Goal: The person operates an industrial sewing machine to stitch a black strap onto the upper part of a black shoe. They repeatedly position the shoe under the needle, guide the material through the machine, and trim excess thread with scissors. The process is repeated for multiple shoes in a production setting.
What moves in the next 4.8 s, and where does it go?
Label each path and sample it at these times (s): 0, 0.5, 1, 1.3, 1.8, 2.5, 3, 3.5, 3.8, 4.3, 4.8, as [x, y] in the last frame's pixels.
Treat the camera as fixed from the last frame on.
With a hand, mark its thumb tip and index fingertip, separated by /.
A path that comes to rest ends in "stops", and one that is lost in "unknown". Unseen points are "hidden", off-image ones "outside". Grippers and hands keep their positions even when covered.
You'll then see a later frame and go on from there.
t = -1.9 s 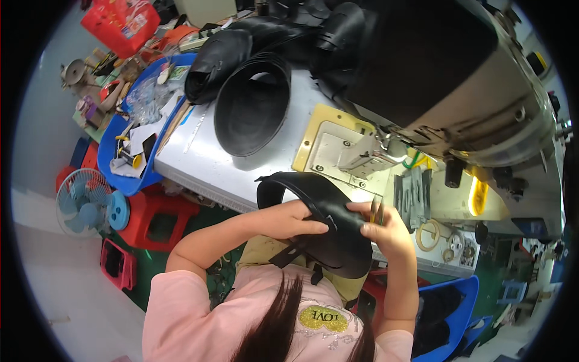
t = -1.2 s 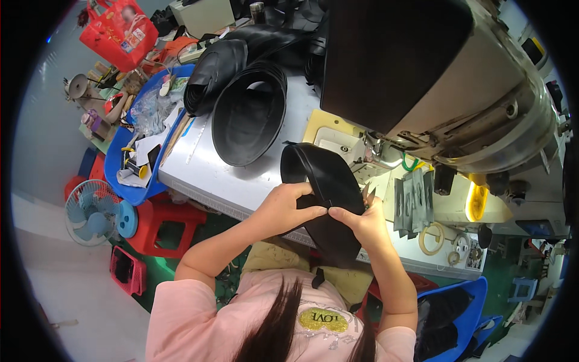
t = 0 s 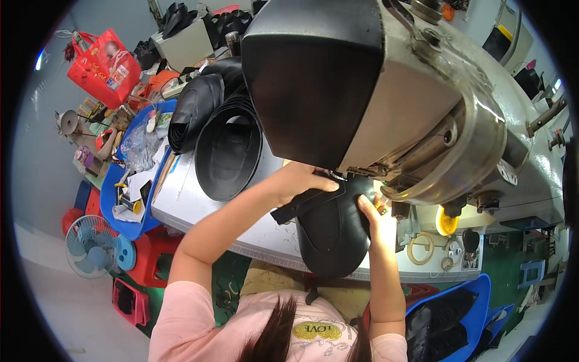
black leather shoe upper: [333, 224] [323, 217] [325, 214] [328, 208] [329, 209] [329, 207] [328, 214] [329, 215] [328, 213] [338, 209] [298, 230]
black slotted strap: [306, 203] [304, 185] [306, 180] [305, 174] [305, 176] [307, 174] [307, 180] [309, 183] [310, 182] [312, 179] [308, 207]
small thread snips: [380, 205] [379, 205] [382, 203] hidden hidden hidden hidden hidden hidden hidden [334, 254]
left hand: [336, 184]/[338, 174] [341, 164]/[347, 143] [338, 174]/[348, 156] [338, 170]/[348, 154] [339, 172]/[349, 157] [344, 157]/[351, 143] [340, 175]/[348, 166] [341, 180]/[348, 169] [342, 178]/[348, 167] [337, 165]/[345, 156] [297, 263]/[299, 256]
right hand: [361, 198]/[362, 195] [360, 203]/[361, 198] [362, 198]/[364, 199] [413, 225]/[409, 225] [554, 227]/[552, 224] [514, 248]/[516, 242] [471, 251]/[468, 242] [559, 224]/[563, 223] [512, 232]/[512, 227] [489, 250]/[486, 242] [335, 263]/[335, 255]

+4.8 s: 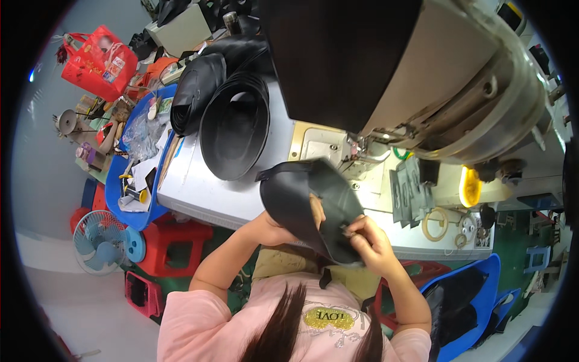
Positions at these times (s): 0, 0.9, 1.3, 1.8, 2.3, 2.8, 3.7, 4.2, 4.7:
black leather shoe upper: [312, 206] [322, 203] [292, 194] [290, 187] [296, 188] [299, 190] [333, 193] [339, 195] [339, 194]
black slotted strap: [321, 181] [315, 240] [296, 223] [294, 216] [296, 223] [298, 223] [324, 221] [335, 226] [332, 225]
small thread snips: [349, 230] [389, 201] [376, 199] [353, 215] [354, 223] [356, 222] [380, 211] hidden hidden
left hand: [313, 241]/[314, 233] [294, 227]/[310, 224] [290, 221]/[305, 232] [279, 210]/[301, 212] [277, 214]/[301, 208] [307, 224]/[307, 214] [314, 220]/[327, 211] [329, 243]/[343, 234] [321, 238]/[338, 230]
right hand: [351, 240]/[351, 231] [367, 205]/[372, 197] [357, 192]/[363, 183] [329, 215]/[330, 221] [330, 222]/[331, 229] [330, 223]/[333, 230] [354, 224]/[351, 202] [367, 224]/[358, 201] [365, 224]/[360, 198]

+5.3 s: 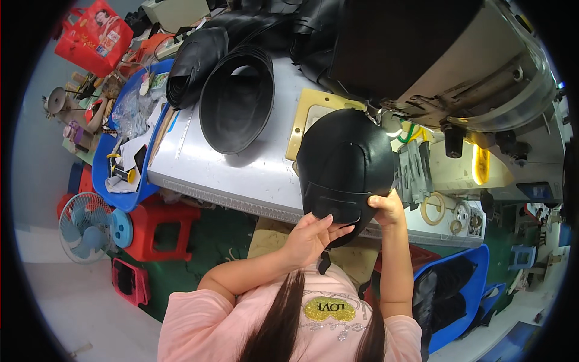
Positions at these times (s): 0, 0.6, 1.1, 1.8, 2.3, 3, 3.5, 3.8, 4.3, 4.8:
black leather shoe upper: [345, 172] [348, 175] [349, 177] [347, 180] [347, 181] [365, 160] [366, 158] stops
black slotted strap: [337, 204] [340, 202] [347, 199] [345, 200] [346, 201] [359, 137] [352, 126] [352, 126] hidden hidden
small thread snips: hidden hidden [393, 193] [391, 193] [390, 192] [401, 165] [403, 159] [401, 158] [402, 154] hidden
left hand: [329, 215]/[346, 209] outside [340, 227]/[356, 213] [335, 220]/[344, 211] [335, 220]/[344, 212] [350, 154]/[361, 152] [348, 136]/[363, 132] [349, 136]/[365, 134] [345, 129]/[358, 127] [347, 121]/[354, 122]
right hand: [369, 202]/[365, 176] [369, 204]/[364, 177] [362, 207]/[363, 180] [363, 199]/[361, 180] [358, 210]/[358, 179] [382, 163]/[377, 149] [385, 151]/[391, 155] [382, 154]/[391, 153] [390, 148]/[391, 153] [557, 216]/[559, 216]

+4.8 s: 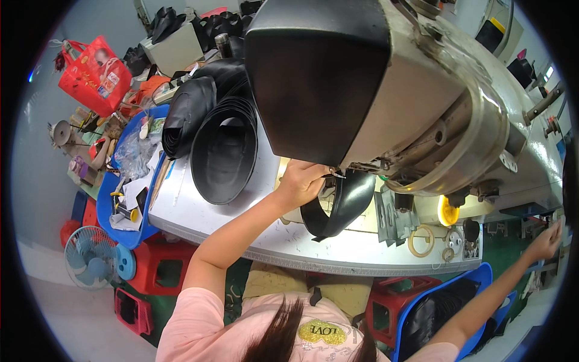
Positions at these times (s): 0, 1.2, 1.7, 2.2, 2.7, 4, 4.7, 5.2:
black leather shoe upper: [344, 201] [344, 202] [341, 206] [340, 207] [339, 205] [274, 237] [267, 236] [259, 236]
small thread snips: hidden hidden hidden hidden hidden [325, 208] [304, 211] [320, 218]
left hand: [322, 170]/[328, 171] [323, 172]/[331, 171] [323, 183]/[335, 180] [323, 179]/[335, 178] [324, 178]/[333, 177] [282, 214]/[287, 205] [280, 212]/[286, 202] [267, 213]/[277, 208]
right hand: [557, 222]/[560, 221] [476, 243]/[474, 231] [474, 244]/[472, 233] [556, 206]/[558, 208] [560, 226]/[560, 218] [324, 210]/[335, 210] [308, 218]/[315, 214] [304, 224]/[306, 226]

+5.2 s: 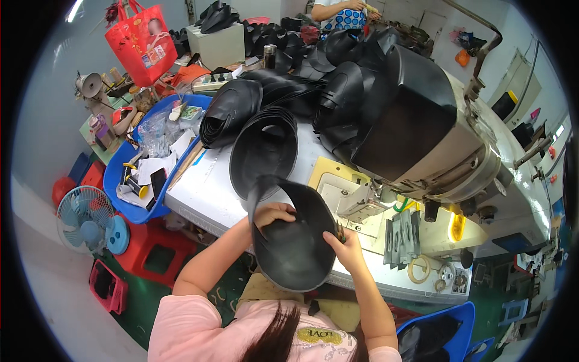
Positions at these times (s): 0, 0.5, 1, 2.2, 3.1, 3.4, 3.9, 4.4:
black leather shoe upper: [293, 235] [266, 158] stops
black leather shoe upper: [231, 110] [234, 108] [221, 113] [324, 227] [339, 233] [338, 231] [331, 236] [340, 247]
black slotted strap: hidden hidden hidden [422, 256] [342, 260] [337, 261] [327, 270] [326, 279]
small thread snips: [340, 232] [303, 171] [379, 259] [442, 289] [377, 257] [374, 254] [367, 253] [382, 251]
left hand: [292, 219]/[300, 217] [203, 119]/[205, 119] [192, 120]/[200, 111] [315, 233]/[320, 243] [348, 249]/[348, 255] [346, 247]/[345, 254] [349, 255]/[343, 255] [346, 264]/[342, 259]
right hand: [325, 234]/[326, 237] [291, 171]/[295, 185] [377, 259]/[374, 256] [437, 272]/[440, 268] [363, 258]/[365, 256] [361, 251]/[363, 252] [354, 250]/[359, 252] [354, 265]/[362, 248]

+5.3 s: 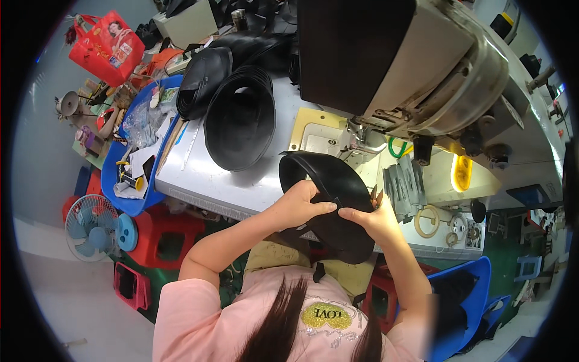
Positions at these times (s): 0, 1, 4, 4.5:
black slotted strap: [299, 230] [315, 198] hidden hidden
small thread snips: [376, 198] [378, 190] hidden [473, 235]
right hand: [341, 214]/[352, 193] [342, 204]/[347, 185] [550, 214]/[548, 212] [482, 224]/[482, 213]

